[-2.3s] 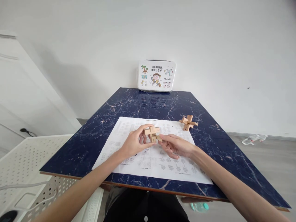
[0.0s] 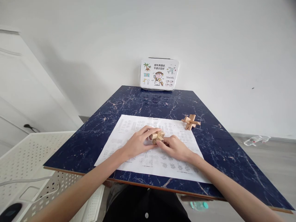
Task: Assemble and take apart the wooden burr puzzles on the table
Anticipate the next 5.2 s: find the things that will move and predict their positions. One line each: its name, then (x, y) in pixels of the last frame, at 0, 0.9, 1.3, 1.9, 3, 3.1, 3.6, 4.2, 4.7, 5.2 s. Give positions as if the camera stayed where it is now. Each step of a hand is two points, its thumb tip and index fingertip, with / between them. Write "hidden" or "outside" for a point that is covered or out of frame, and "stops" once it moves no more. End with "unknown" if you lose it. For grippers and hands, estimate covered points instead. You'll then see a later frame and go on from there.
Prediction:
small light wooden burr puzzle: (157, 136) (156, 133) (155, 134) (164, 123) (178, 121) stops
left hand: (159, 145)/(162, 131) (159, 143)/(158, 124) (159, 146)/(161, 126) (155, 133)/(153, 122) (126, 115)/(126, 116) (121, 111)/(121, 114) (127, 115)/(125, 118) (128, 116)/(125, 120) (129, 118)/(126, 120) (129, 119)/(126, 121)
right hand: (156, 141)/(167, 149) (161, 133)/(160, 133) (161, 134)/(166, 143) (167, 123)/(168, 131) (157, 135)/(162, 141) (157, 135)/(162, 141) (156, 136)/(161, 141) (157, 136)/(160, 141) (158, 135)/(162, 141) (160, 138)/(162, 141)

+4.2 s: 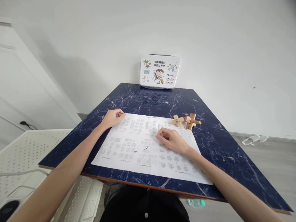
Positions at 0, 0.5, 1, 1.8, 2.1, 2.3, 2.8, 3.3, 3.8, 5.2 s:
right hand: (156, 136)/(159, 141) (157, 135)/(161, 140) (159, 138)/(161, 141) (165, 130)/(167, 133) (184, 118)/(184, 118) (192, 114)/(192, 111) (213, 110)/(200, 113) (199, 109)/(189, 113) (197, 109)/(189, 114) (208, 108)/(196, 112)

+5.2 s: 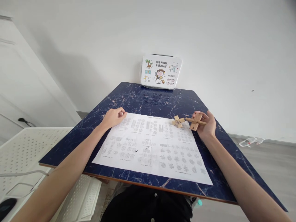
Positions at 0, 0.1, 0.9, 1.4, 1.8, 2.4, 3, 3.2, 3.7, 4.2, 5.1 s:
brown slotted wooden burr puzzle: (196, 121) (195, 121) (195, 121) (175, 126) (166, 124) (166, 126) (161, 128) (162, 127) (162, 126) (163, 124) (160, 126)
left hand: (127, 114)/(124, 116) (127, 114)/(124, 116) (134, 113)/(131, 116) (168, 126)/(166, 132) (162, 123)/(162, 127) (161, 136)/(157, 115) (162, 141)/(161, 119) (162, 141)/(161, 119) (160, 139)/(162, 118) (158, 137)/(161, 112) (158, 138)/(160, 118)

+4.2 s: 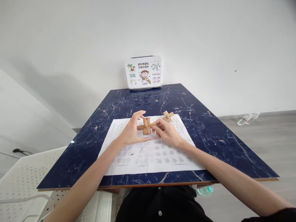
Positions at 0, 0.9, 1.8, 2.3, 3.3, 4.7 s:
brown slotted wooden burr puzzle: (147, 126) (146, 128) (149, 129) (150, 128) (139, 119) (144, 125)
brown notched wooden slat: hidden hidden hidden hidden (156, 123) (152, 135)
left hand: (151, 138)/(147, 114) (150, 139)/(149, 119) (154, 138)/(153, 119) (154, 137)/(152, 119) (147, 127)/(138, 110) (149, 133)/(146, 116)
right hand: (152, 127)/(154, 130) (153, 131)/(155, 132) (148, 137)/(148, 119) (148, 137)/(148, 121) (154, 128)/(157, 117) (152, 130)/(150, 131)

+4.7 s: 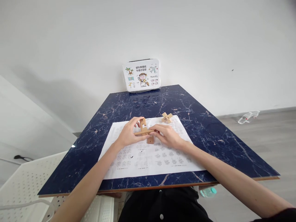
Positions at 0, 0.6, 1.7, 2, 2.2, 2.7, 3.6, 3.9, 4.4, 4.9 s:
brown slotted wooden burr puzzle: (143, 128) (141, 127) (140, 133) (141, 132) (143, 132) (146, 137) (138, 127) (123, 124) (108, 129) (115, 126)
brown slotted wooden slat marked 2: (144, 132) (147, 128) (156, 138) (157, 139) (157, 139) (157, 138) hidden hidden hidden hidden
left hand: (149, 135)/(146, 118) (143, 130)/(145, 129) (147, 132)/(140, 140) (146, 132)/(140, 136) (145, 132)/(139, 138) (148, 134)/(146, 133) (144, 128)/(140, 123) (129, 122)/(123, 120) (130, 122)/(126, 118) (134, 124)/(131, 121)
right hand: (151, 133)/(149, 134) (154, 124)/(154, 131) (154, 127)/(162, 132) (154, 129)/(157, 131) (156, 129)/(158, 130) (157, 128)/(159, 130) (159, 128)/(160, 128) (160, 129)/(160, 129) (160, 126)/(160, 120) (163, 124)/(162, 117)

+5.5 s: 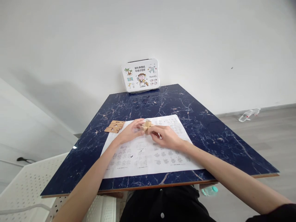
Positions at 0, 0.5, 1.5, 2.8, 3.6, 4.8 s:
left hand: (146, 132)/(146, 121) (148, 139)/(150, 125) (150, 136)/(149, 128) (145, 128)/(144, 124) (150, 137)/(147, 121) (151, 139)/(149, 124)
right hand: (153, 135)/(148, 136) (150, 133)/(149, 129) (151, 131)/(150, 130) (150, 134)/(149, 121) (152, 128)/(150, 127) (155, 126)/(154, 125)

